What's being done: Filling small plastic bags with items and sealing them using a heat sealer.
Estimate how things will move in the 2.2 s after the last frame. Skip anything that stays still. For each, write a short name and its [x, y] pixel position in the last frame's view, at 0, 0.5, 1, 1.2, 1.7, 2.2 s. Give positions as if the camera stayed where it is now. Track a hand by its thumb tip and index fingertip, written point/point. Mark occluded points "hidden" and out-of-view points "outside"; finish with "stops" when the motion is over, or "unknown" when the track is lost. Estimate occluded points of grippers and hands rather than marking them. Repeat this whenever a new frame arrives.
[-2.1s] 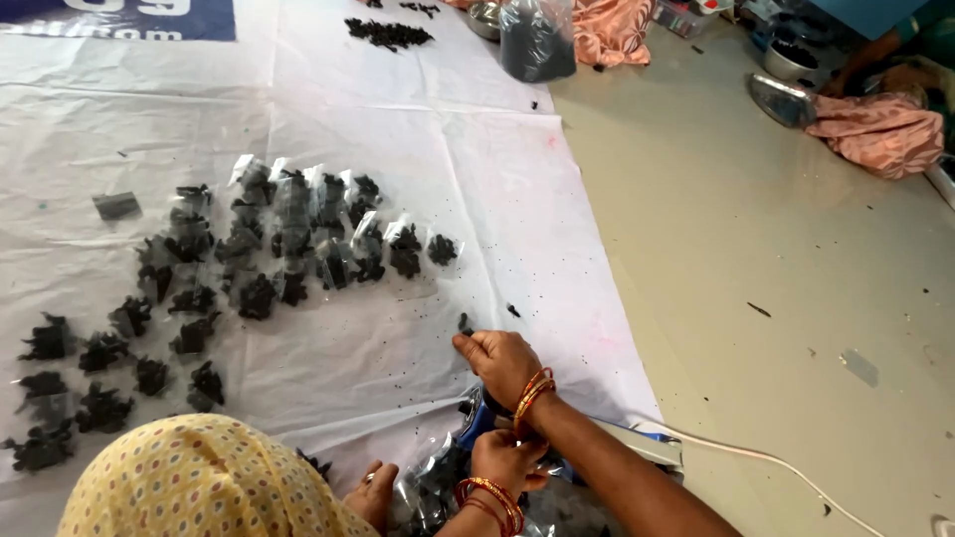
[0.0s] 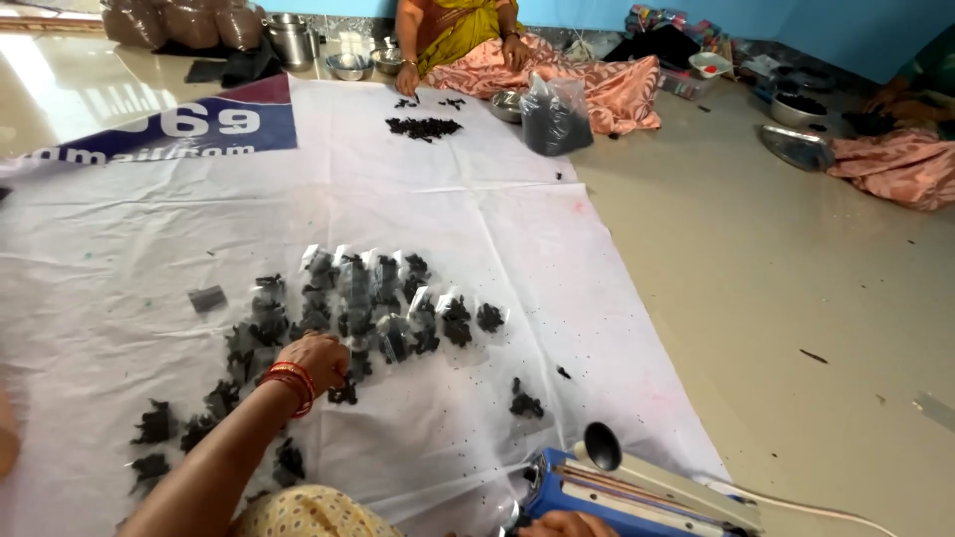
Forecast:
left hand: [339, 380]/[337, 371] outside outside/[608, 488] outside outside [553, 524]/[568, 529]

